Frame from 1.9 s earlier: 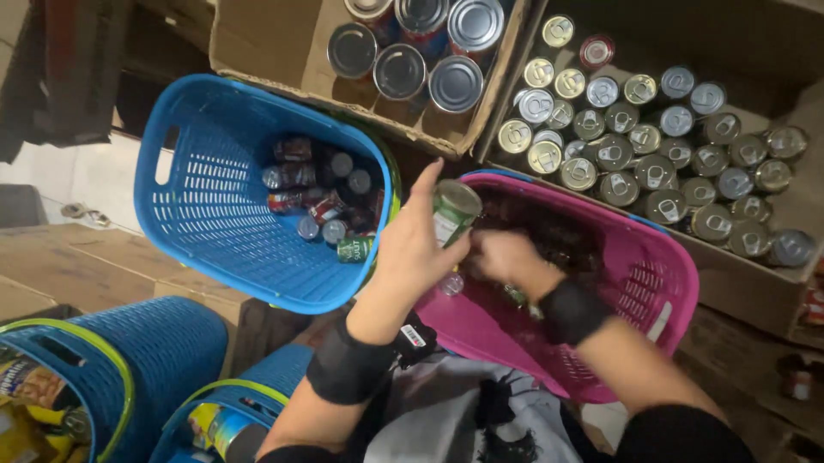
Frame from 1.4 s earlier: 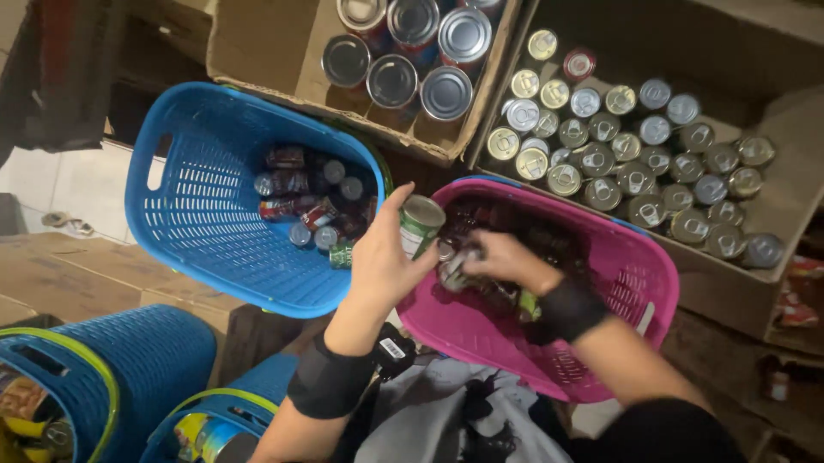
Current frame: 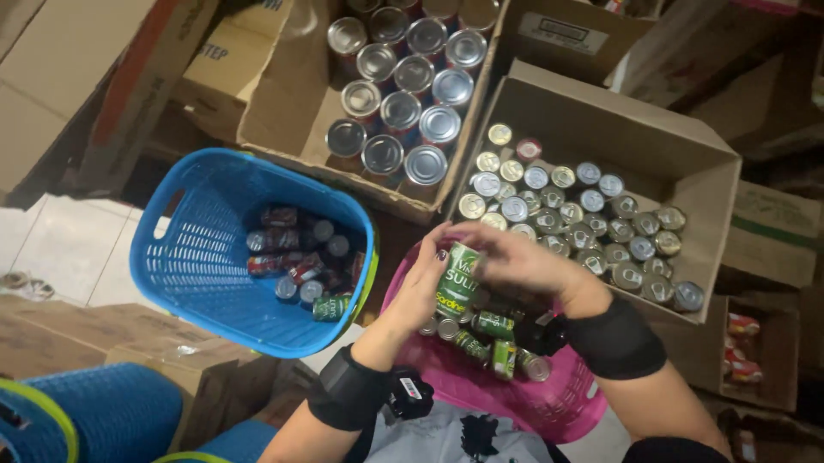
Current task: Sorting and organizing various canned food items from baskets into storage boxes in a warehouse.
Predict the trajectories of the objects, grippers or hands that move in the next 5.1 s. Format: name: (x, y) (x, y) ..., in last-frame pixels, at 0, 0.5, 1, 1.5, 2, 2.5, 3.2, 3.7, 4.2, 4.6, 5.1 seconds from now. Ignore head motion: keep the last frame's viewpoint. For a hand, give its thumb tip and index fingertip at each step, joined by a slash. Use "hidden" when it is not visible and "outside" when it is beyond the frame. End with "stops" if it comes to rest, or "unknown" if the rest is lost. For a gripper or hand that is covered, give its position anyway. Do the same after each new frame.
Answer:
green sardine can: (460, 275) (514, 167) (502, 163) (491, 159) stops
green sardine can: hidden hidden hidden hidden (465, 290) (442, 290) (440, 284) (432, 277) (457, 266) (442, 273) (470, 269)
green sardine can: hidden hidden hidden hidden hidden hidden hidden hidden (531, 241) (537, 160) (517, 177)
left hand: (444, 260)/(446, 225) (448, 288)/(443, 257) (418, 284)/(418, 258) (434, 284)/(439, 257) (459, 312)/(449, 259) (446, 322)/(433, 256) (444, 314)/(432, 245) (435, 301)/(424, 238) (463, 292)/(450, 223) (451, 297)/(431, 233) (475, 294)/(465, 237)
right hand: (471, 266)/(449, 230) (516, 168)/(521, 145) (503, 169)/(498, 145) (476, 325)/(472, 310) (463, 302)/(466, 285) (485, 287)/(484, 279) (497, 299)/(500, 292) (506, 304)/(507, 302) (561, 227)/(549, 229) (536, 172)/(558, 145) (499, 204)/(500, 167)

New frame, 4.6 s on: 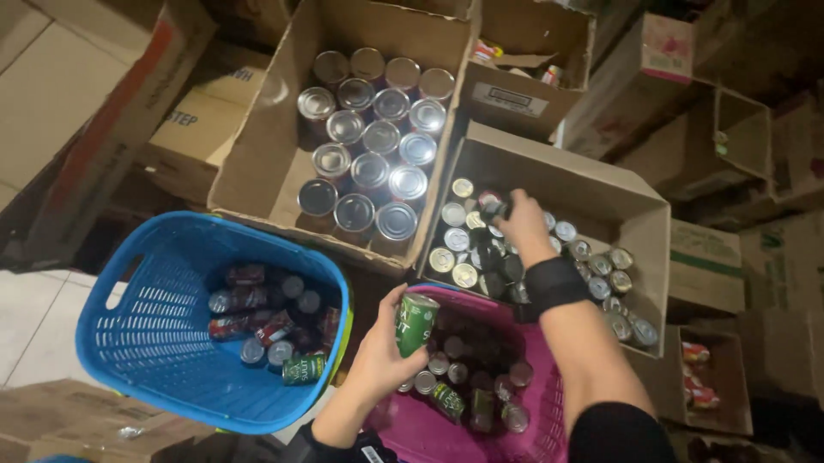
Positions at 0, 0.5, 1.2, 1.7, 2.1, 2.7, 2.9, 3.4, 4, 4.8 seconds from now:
green sardine can: (415, 324) (441, 318) (503, 230) (510, 231) stops
green sardine can: (496, 208) (482, 222) stops
green sardine can: hidden hidden hidden hidden hidden hidden hidden hidden (561, 339) (586, 323)
green sardine can: hidden hidden hidden hidden hidden hidden hidden hidden (503, 367) (547, 379)
left hand: (425, 348)/(401, 284) (448, 342)/(434, 286) (431, 328)/(421, 295) (486, 323)/(486, 293) (495, 347)/(493, 347) (519, 343)/(521, 329) (516, 361)/(528, 351) (519, 362)/(536, 335) (542, 341)/(558, 310) (571, 353)/(557, 314)
right hand: (496, 219)/(514, 194) (464, 251)/(462, 217) (506, 243)/(504, 213) (557, 271)/(566, 240) (573, 348)/(599, 335) (578, 334)/(589, 325) (573, 329)/(583, 325) (571, 331)/(584, 328) (595, 343)/(587, 325) (575, 328)/(588, 296)

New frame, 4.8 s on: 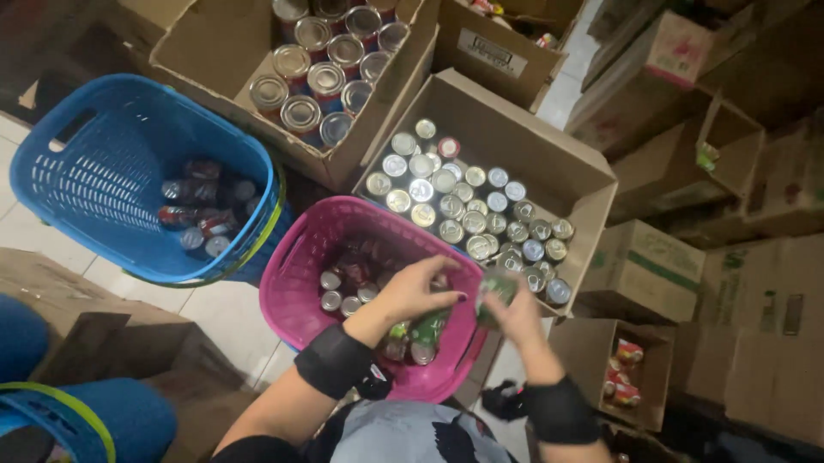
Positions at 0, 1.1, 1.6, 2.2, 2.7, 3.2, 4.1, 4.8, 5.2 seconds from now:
green sardine can: (494, 295) hidden (502, 265) stops
green sardine can: (430, 324) hidden (500, 240) stops
small lime-green can: (397, 340) (397, 340) (397, 340) (412, 338) (426, 337) (547, 254) hidden hidden hidden
left hand: (459, 306)/(460, 272) (502, 237)/(514, 226) (476, 286)/(471, 280) (407, 351)/(407, 342) (421, 339)/(440, 318) (444, 281)/(444, 252) (306, 252)/(307, 241) (312, 269)/(315, 257) (303, 277)/(309, 262)
right hand: (485, 298)/(506, 273) (516, 338)/(534, 315) (457, 347)/(456, 334) (444, 345)/(447, 340) (458, 345)/(476, 314) (543, 263)/(558, 252) (379, 338)/(383, 331) (365, 324)/(376, 304) (386, 279)/(389, 291)

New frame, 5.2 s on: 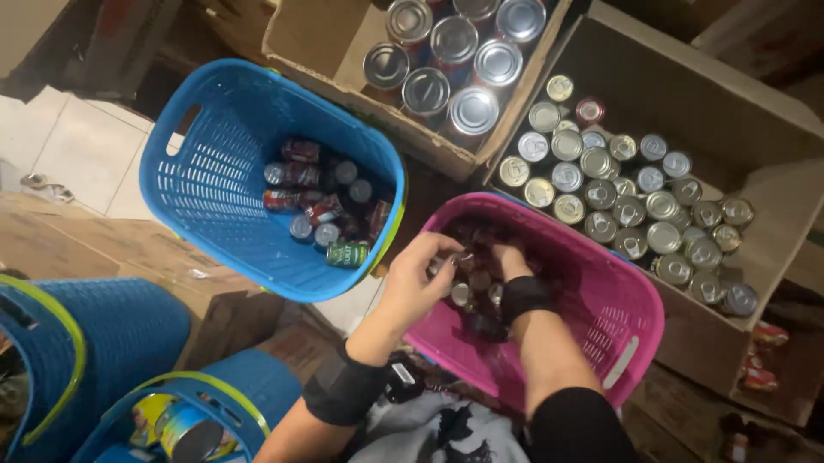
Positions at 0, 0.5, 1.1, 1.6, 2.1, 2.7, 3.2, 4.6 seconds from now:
dark green can with tomato label: hidden (466, 236) (427, 247) (530, 247) (642, 275) (727, 240) hidden (725, 209)
dark green can with tomato label: hidden hidden hidden (588, 264) (709, 270) (713, 261) hidden (729, 242)
left hand: (451, 264)/(456, 247) (462, 260)/(455, 221) (423, 273)/(419, 232) (523, 271)/(532, 228) (636, 296)/(655, 254) (727, 259)/(749, 228) (681, 246)/(694, 223) (480, 237)/(469, 223)
right hand: (485, 240)/(485, 251) (498, 215)/(470, 225) (452, 245)/(451, 238) (577, 284)/(589, 234) (686, 272)/(718, 250) (681, 262)/(705, 230) (662, 288)/(711, 258) (568, 319)/(579, 306)

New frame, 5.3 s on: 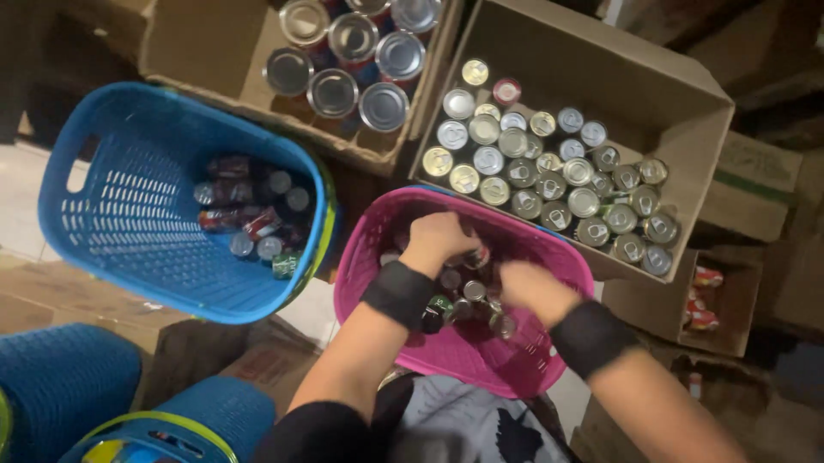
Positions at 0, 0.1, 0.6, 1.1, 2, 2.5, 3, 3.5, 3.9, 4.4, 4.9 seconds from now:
dark green can with tomato label: (471, 247) (464, 240) (388, 263) (400, 264) (447, 263) (527, 242) (608, 158) (606, 159) (619, 148) stops
dark green can with tomato label: hidden hidden hidden hidden (621, 156) (573, 158) (579, 158) (585, 159) stops
left hand: (475, 240)/(452, 227) (471, 246)/(446, 222) (394, 272)/(373, 247) (407, 273)/(383, 248) (461, 279)/(435, 254) (557, 256)/(526, 229) (631, 155)/(609, 138) (617, 157)/(607, 155) (587, 204)/(568, 186) (425, 262)/(419, 256) (445, 303)/(448, 295)
right hand: (499, 294)/(500, 284) (479, 269)/(484, 265) (463, 228)/(473, 221) (453, 233)/(468, 226) (617, 162)/(628, 147) (571, 156)/(572, 145) (726, 230)/(724, 212) (707, 285)/(706, 267) (650, 289)/(644, 270) (495, 322)/(495, 309) (493, 308)/(502, 302)

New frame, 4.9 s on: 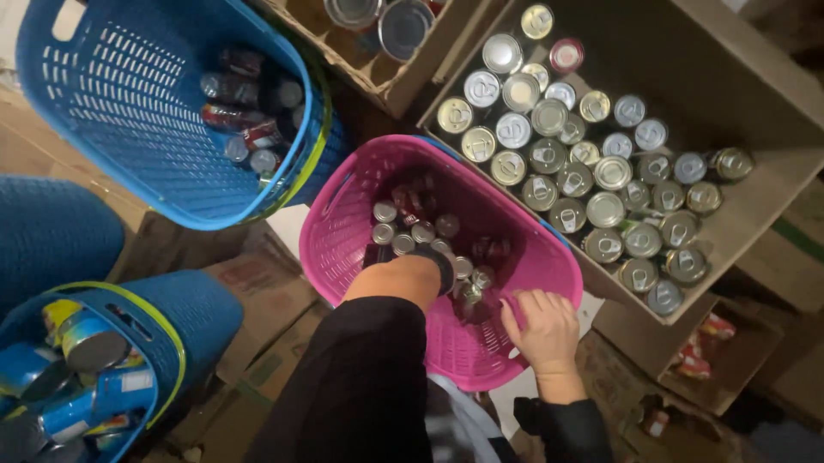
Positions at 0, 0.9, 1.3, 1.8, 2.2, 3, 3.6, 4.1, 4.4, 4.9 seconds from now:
dark green can with tomato label: hidden hidden hidden (495, 280) (561, 270) (682, 182) (691, 176) (700, 168) (700, 168) hidden
green sardine can: hidden hidden hidden (445, 282) (483, 293) (637, 193) (634, 150) (666, 154) stops
left hand: (454, 278)/(460, 270) (522, 265)/(517, 261) (523, 276)/(517, 268) (488, 292)/(485, 271) (542, 267)/(539, 283) (655, 214)/(644, 187) (665, 156)/(658, 147) (610, 185)/(620, 130) (348, 250)/(330, 224) (213, 279)/(207, 268)
right hand: (505, 301)/(518, 297) (496, 300)/(512, 301) (493, 296)/(509, 297) (503, 323)/(528, 296) (551, 299)/(550, 271) (685, 176)/(673, 157) (781, 303)/(786, 280) (640, 322)/(630, 297) (409, 246)/(403, 234) (396, 224)/(409, 221)

